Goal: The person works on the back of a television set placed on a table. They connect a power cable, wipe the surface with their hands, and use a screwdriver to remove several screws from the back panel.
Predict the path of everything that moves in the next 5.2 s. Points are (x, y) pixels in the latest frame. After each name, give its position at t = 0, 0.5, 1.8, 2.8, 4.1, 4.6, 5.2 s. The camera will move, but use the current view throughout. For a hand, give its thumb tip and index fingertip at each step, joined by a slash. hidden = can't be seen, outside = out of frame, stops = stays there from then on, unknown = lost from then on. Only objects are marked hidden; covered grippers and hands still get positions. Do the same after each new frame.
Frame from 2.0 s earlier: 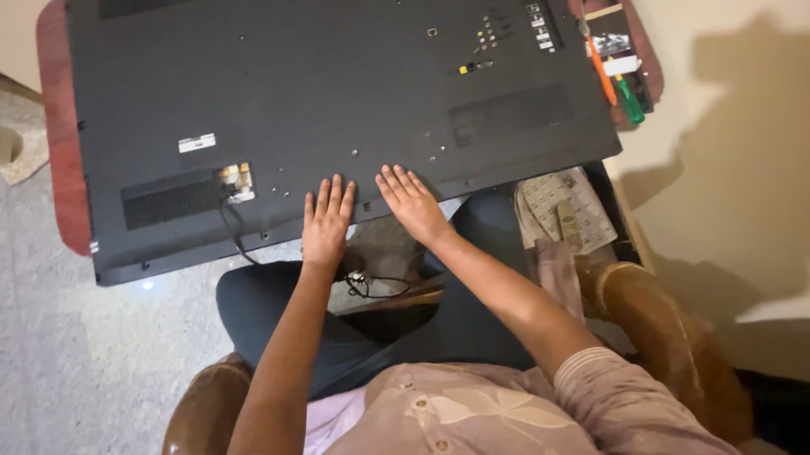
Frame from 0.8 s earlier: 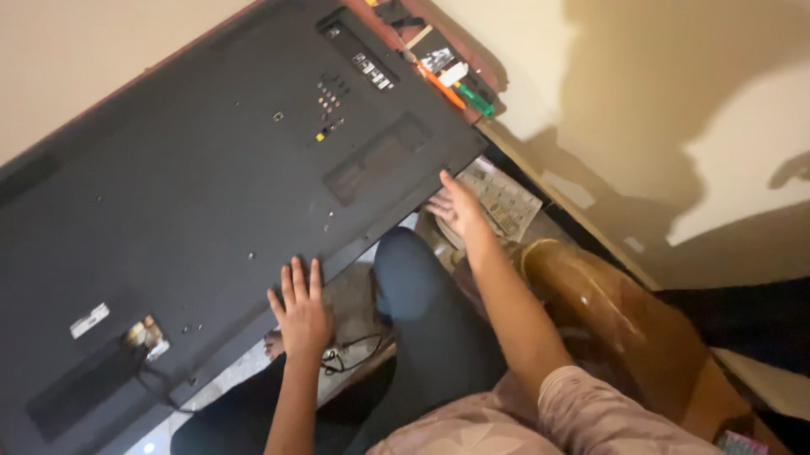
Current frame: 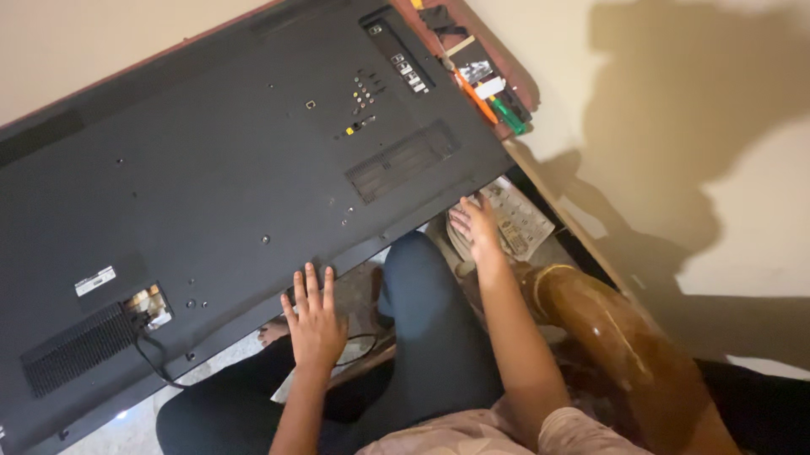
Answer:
left hand: (344, 317)/(326, 268) (347, 327)/(323, 277) (335, 239)/(310, 211) (314, 199)/(306, 182) (300, 254)/(298, 248) (273, 259)/(273, 261) (305, 303)/(287, 289)
right hand: (463, 197)/(470, 189) (491, 204)/(507, 185) (458, 52)/(451, 48) (351, 167)/(349, 157) (301, 256)/(288, 241) (304, 247)/(302, 239) (291, 221)/(286, 211)

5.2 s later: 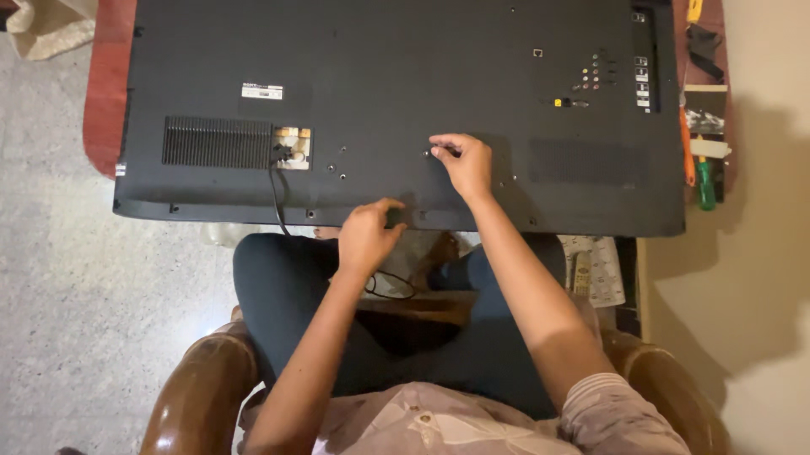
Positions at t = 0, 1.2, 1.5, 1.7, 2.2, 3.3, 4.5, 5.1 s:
green and yellow screwdriver: (704, 171) (704, 171) (704, 171) (704, 171) (704, 171) (687, 182) (730, 226) (642, 210)
left hand: (404, 227)/(399, 205) (419, 204)/(413, 203) (423, 267)/(412, 281) (419, 270)/(413, 280) (381, 219)/(374, 199) (384, 255)/(397, 259) (337, 150)/(352, 120) (362, 165)/(342, 107)
right hand: (434, 147)/(434, 135) (424, 157)/(425, 143) (421, 159)/(421, 144) (418, 156)/(418, 144) (402, 154)/(404, 147) (669, 212)/(691, 207) (734, 289)/(735, 285) (663, 255)/(651, 246)

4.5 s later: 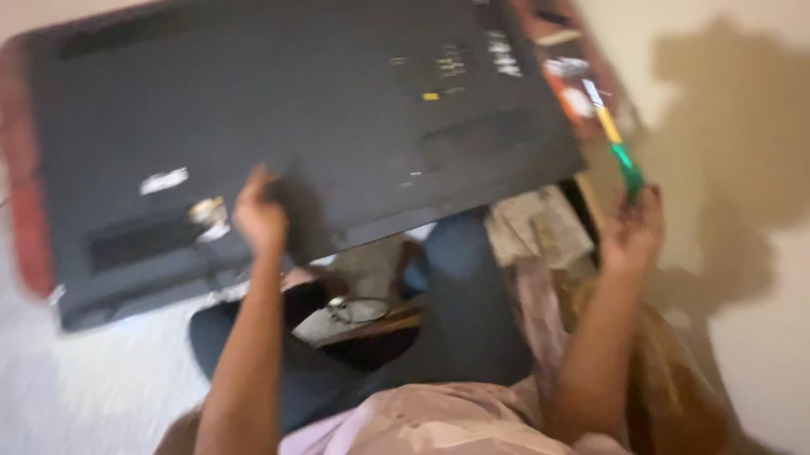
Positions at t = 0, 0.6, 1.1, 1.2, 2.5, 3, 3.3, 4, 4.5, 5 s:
green and yellow screwdriver: (616, 142) (539, 154) (419, 198) (412, 199) (350, 150) (342, 151) (332, 152) (321, 156) (315, 162) (326, 160)
left hand: (262, 202)/(265, 172) (288, 208)/(246, 164) (350, 223)/(353, 204) (351, 224)/(360, 212) (339, 181)/(335, 173) (338, 181)/(335, 173) (339, 183)/(335, 176) (330, 185)/(325, 176) stops
right hand: (651, 194)/(652, 190) (576, 188)/(565, 184) (477, 171)/(470, 170) (462, 166)/(454, 162) (357, 146)/(359, 131) (341, 151)/(347, 135) (324, 153)/(337, 119) (309, 134)/(325, 111) (310, 154)/(296, 142) (324, 146)/(323, 142)

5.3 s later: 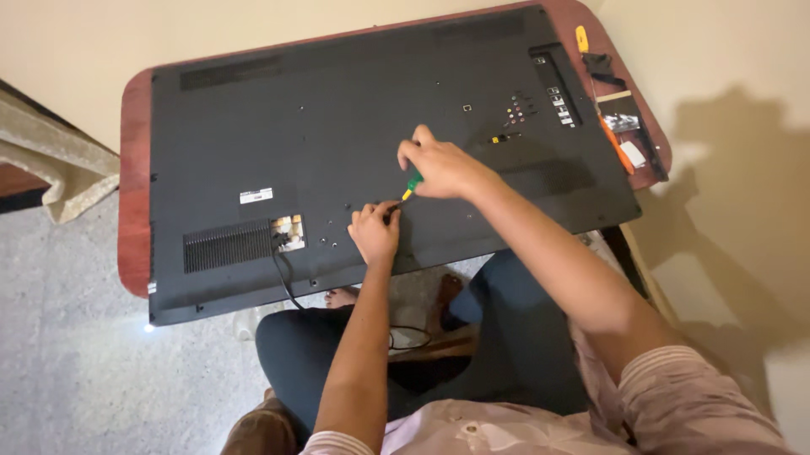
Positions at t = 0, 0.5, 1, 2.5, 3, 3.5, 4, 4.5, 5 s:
green and yellow screwdriver: (411, 187) (408, 186) (406, 186) (417, 175) (424, 173) (421, 171) (415, 173) (413, 177) (498, 200)
left hand: (397, 212)/(393, 204) (399, 211)/(396, 203) (400, 210)/(398, 203) (413, 227)/(389, 200) (416, 220)/(397, 200) (415, 220)/(398, 200) (413, 225)/(394, 204) (396, 215)/(390, 206) (389, 213)/(386, 209)
right hand: (419, 187)/(409, 167) (417, 176)/(402, 169) (400, 177)/(408, 164) (409, 146)/(420, 145) (421, 157)/(445, 139) (416, 146)/(447, 135) (408, 146)/(434, 136) (417, 158)/(420, 145) (538, 175)/(532, 172)

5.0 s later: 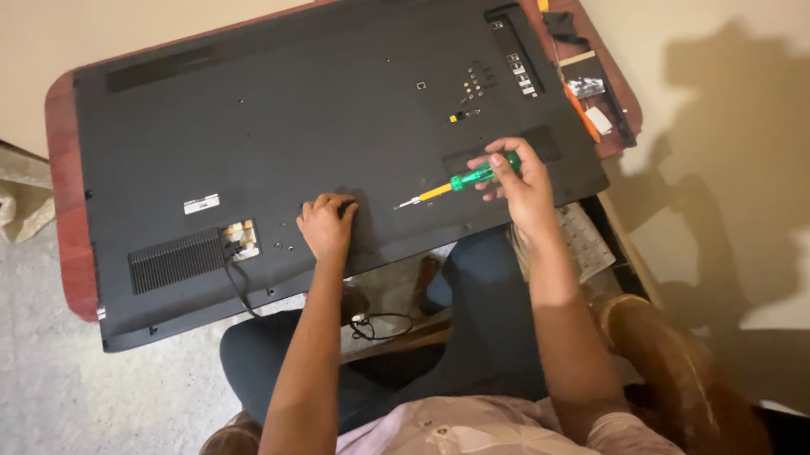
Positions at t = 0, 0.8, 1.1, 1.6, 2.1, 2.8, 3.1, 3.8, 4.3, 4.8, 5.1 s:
green and yellow screwdriver: (456, 185) (472, 210) (486, 210) (493, 203) (510, 204) (522, 153) (535, 150) (512, 136) (519, 188) (535, 208) (541, 210)
left hand: (352, 204)/(348, 200) (316, 230)/(320, 223) (323, 252)/(326, 242) (319, 257)/(319, 247) (298, 265)/(294, 256) (417, 234)/(416, 222) (466, 233)/(467, 222) (454, 235)/(454, 225) (460, 237)/(462, 226) (450, 236)/(452, 226) (452, 237)/(455, 231)
right hand: (494, 155)/(489, 152) (521, 187)/(513, 184) (541, 199)/(530, 201) (548, 194)/(537, 196) (565, 205)/(552, 205) (587, 148)/(577, 149) (598, 149)/(589, 148) (576, 130)/(565, 130) (578, 179)/(569, 180) (594, 205)/(585, 205) (599, 208)/(589, 208)

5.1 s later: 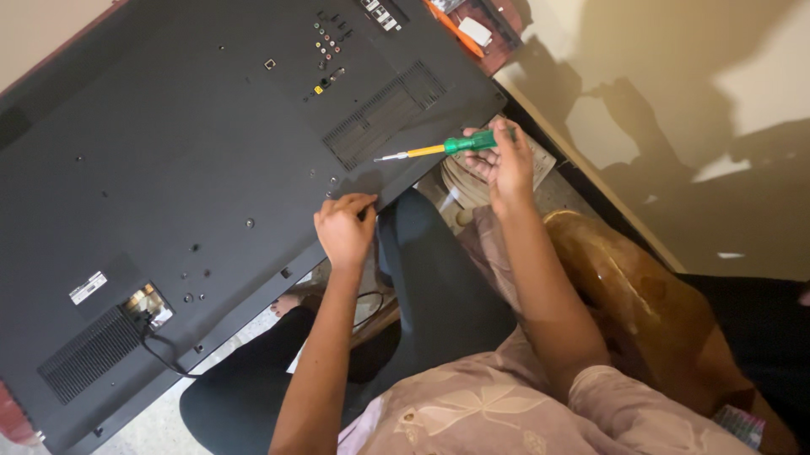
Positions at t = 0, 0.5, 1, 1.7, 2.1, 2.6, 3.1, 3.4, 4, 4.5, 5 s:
green and yellow screwdriver: (447, 147) (450, 153) (452, 156) (457, 167) (456, 165) (507, 143) (553, 144) (487, 189) (474, 185) (494, 130) (442, 160)
small dark screw: (375, 202) (373, 201) (378, 201) (377, 200) (381, 198) (375, 200) hidden hidden hidden (382, 185) (380, 190)
left hand: (370, 207)/(372, 199) (376, 208)/(367, 191) (379, 207)/(377, 193) (378, 206)/(373, 194) (380, 206)/(376, 197) (374, 205)/(373, 198) (388, 213)/(374, 183) (386, 209)/(373, 180) (378, 213)/(366, 173) (385, 189)/(378, 183) (380, 195)/(375, 186)
right hand: (500, 123)/(492, 126) (507, 126)/(498, 129) (509, 129)/(500, 131) (511, 139)/(505, 141) (512, 137)/(507, 137) (576, 121)/(571, 120) (525, 134)/(541, 139) (452, 146)/(460, 148) (447, 136)/(453, 141) (519, 106)/(515, 113) (457, 176)/(459, 158)

